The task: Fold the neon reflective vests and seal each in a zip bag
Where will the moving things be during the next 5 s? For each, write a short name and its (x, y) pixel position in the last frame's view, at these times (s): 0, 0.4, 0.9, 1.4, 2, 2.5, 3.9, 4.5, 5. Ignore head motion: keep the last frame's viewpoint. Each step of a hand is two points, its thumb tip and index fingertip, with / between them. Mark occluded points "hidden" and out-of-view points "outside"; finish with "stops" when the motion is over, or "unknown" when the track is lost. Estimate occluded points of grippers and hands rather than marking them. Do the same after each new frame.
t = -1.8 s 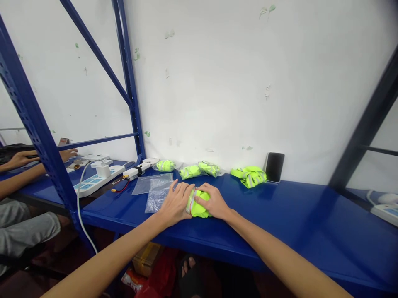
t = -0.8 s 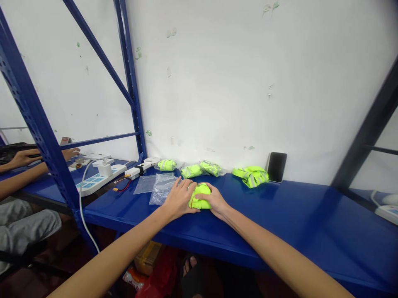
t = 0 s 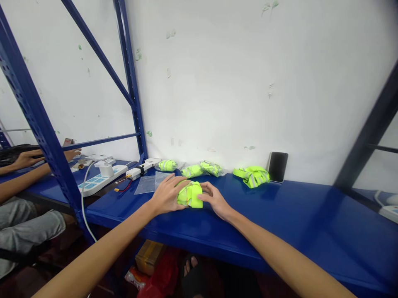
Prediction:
neon yellow reflective vest: (190, 195) (188, 202) (182, 194) (176, 200) (178, 203) (180, 204) (182, 205) stops
clear plastic zip bag: (172, 190) (171, 194) (181, 194) (177, 200) (178, 202) (179, 202) stops
left hand: (187, 205)/(192, 183) (188, 215)/(192, 189) (204, 209)/(203, 191) (205, 197)/(208, 184) (190, 187)/(192, 183) (191, 180)/(191, 187) (193, 181)/(191, 188) (194, 185)/(193, 191) (194, 185)/(194, 192)
right hand: (197, 197)/(199, 189) (194, 203)/(199, 194) (197, 198)/(201, 196) (190, 209)/(190, 209) (192, 197)/(192, 194) (196, 191)/(197, 191) (195, 195)/(194, 196) stops

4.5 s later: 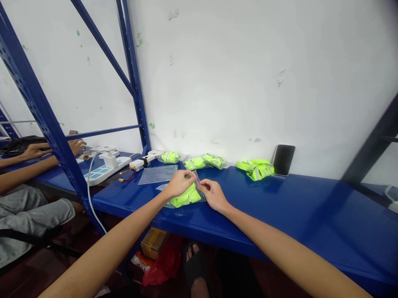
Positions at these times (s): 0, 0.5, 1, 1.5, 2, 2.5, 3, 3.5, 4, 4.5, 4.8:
neon yellow reflective vest: (185, 196) (186, 196) (186, 196) (186, 196) (186, 197) (186, 196) (184, 197) (178, 196) (173, 203) stops
clear plastic zip bag: (184, 194) (184, 194) (184, 194) (184, 195) (184, 195) (185, 195) (183, 195) (178, 195) (173, 202) stops
left hand: (197, 176)/(196, 182) (196, 176)/(197, 182) (196, 176)/(197, 181) (196, 176)/(197, 182) (198, 177)/(199, 182) (196, 173)/(197, 183) (199, 179)/(199, 181) (192, 177)/(190, 180) (189, 183)/(189, 185) (193, 182)/(191, 184) (192, 184)/(192, 185)

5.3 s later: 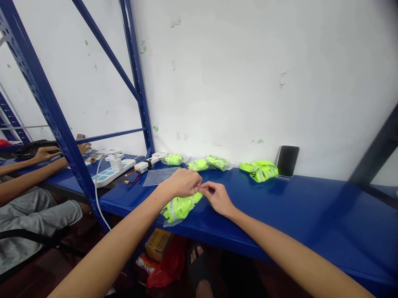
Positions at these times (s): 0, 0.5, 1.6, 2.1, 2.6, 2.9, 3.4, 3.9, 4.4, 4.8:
neon yellow reflective vest: (181, 207) (181, 205) (197, 153) stops
clear plastic zip bag: (180, 206) (181, 205) (198, 153) stops
neon yellow reflective vest: (261, 170) (261, 170) (260, 171) (235, 179) (222, 174) (221, 172) (212, 184) (212, 207) (199, 215) (201, 215)
left hand: (196, 186)/(194, 189) (199, 185)/(197, 187) (170, 181)/(171, 182) (183, 174)/(186, 173) (205, 208)/(213, 187) (204, 192)/(205, 192) (198, 184)/(201, 181) (212, 161)/(217, 142) (197, 173)/(198, 168) (197, 175)/(198, 167)
right hand: (200, 189)/(198, 190) (199, 190)/(199, 193) (247, 169)/(251, 163) (235, 171)/(231, 164) (234, 118)/(231, 123) (234, 136)/(237, 133) (237, 188)/(237, 186) (241, 146)/(225, 127) (207, 182)/(203, 176) (215, 180)/(211, 167)

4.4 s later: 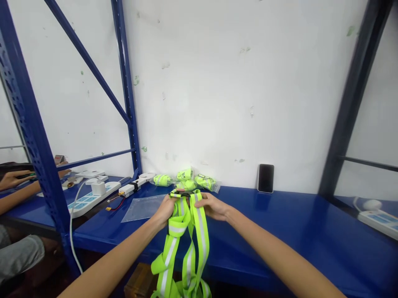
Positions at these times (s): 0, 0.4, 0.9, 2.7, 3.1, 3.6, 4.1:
neon yellow reflective vest: (185, 240) (188, 240) (187, 245) (192, 245) (190, 248) (193, 248) (198, 247)
left hand: (184, 195)/(185, 189) (184, 197)/(185, 188) (178, 202)/(183, 203) (186, 194)/(193, 195) (192, 198)/(192, 194) (191, 203)/(184, 199) (192, 199)/(195, 195)
right hand: (193, 204)/(190, 198) (201, 201)/(198, 188) (210, 194)/(206, 187) (198, 200)/(194, 198) (197, 205)/(193, 201) (198, 204)/(196, 194) (201, 196)/(198, 193)

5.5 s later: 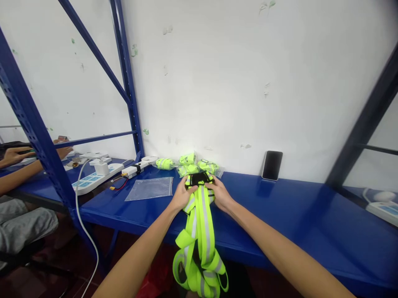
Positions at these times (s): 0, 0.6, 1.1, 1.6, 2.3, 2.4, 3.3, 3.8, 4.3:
neon yellow reflective vest: (200, 232) (195, 232) (196, 228) (198, 226) (206, 216) (208, 214) (211, 196) (194, 196) (202, 185)
left hand: (199, 187)/(195, 175) (194, 186)/(194, 179) (192, 184)/(199, 170) (193, 176)/(205, 183) (198, 190)/(195, 173) (199, 192)/(193, 171) (213, 194)/(214, 186) (194, 197)/(199, 195) (192, 179)/(198, 177)
right hand: (206, 185)/(205, 177) (206, 178)/(202, 182) (205, 187)/(203, 179) (204, 189)/(203, 180) (204, 183)/(200, 178) (202, 187)/(198, 185) (212, 178)/(215, 169) (215, 191)/(202, 182) (218, 195)/(203, 188)

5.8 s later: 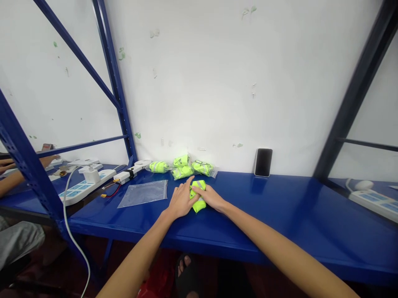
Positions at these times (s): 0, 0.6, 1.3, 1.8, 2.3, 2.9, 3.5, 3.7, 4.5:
neon yellow reflective vest: (198, 195) (193, 198) (193, 201) (192, 196) (195, 190) (182, 192) (181, 192) (182, 194) (178, 195)
left hand: (198, 193)/(195, 178) (195, 192)/(192, 182) (187, 187)/(191, 180) (188, 187)/(189, 177) (169, 197)/(167, 180) (179, 209)/(176, 184) (182, 209)/(177, 178) (187, 208)/(181, 181) (182, 209)/(179, 182)
right hand: (194, 188)/(191, 188) (193, 187)/(187, 186) (189, 205)/(186, 184) (191, 182)/(189, 190) (201, 177)/(198, 176) (190, 179)/(189, 183) (187, 177)/(186, 181) (186, 179)/(186, 183) (182, 188)/(178, 187)

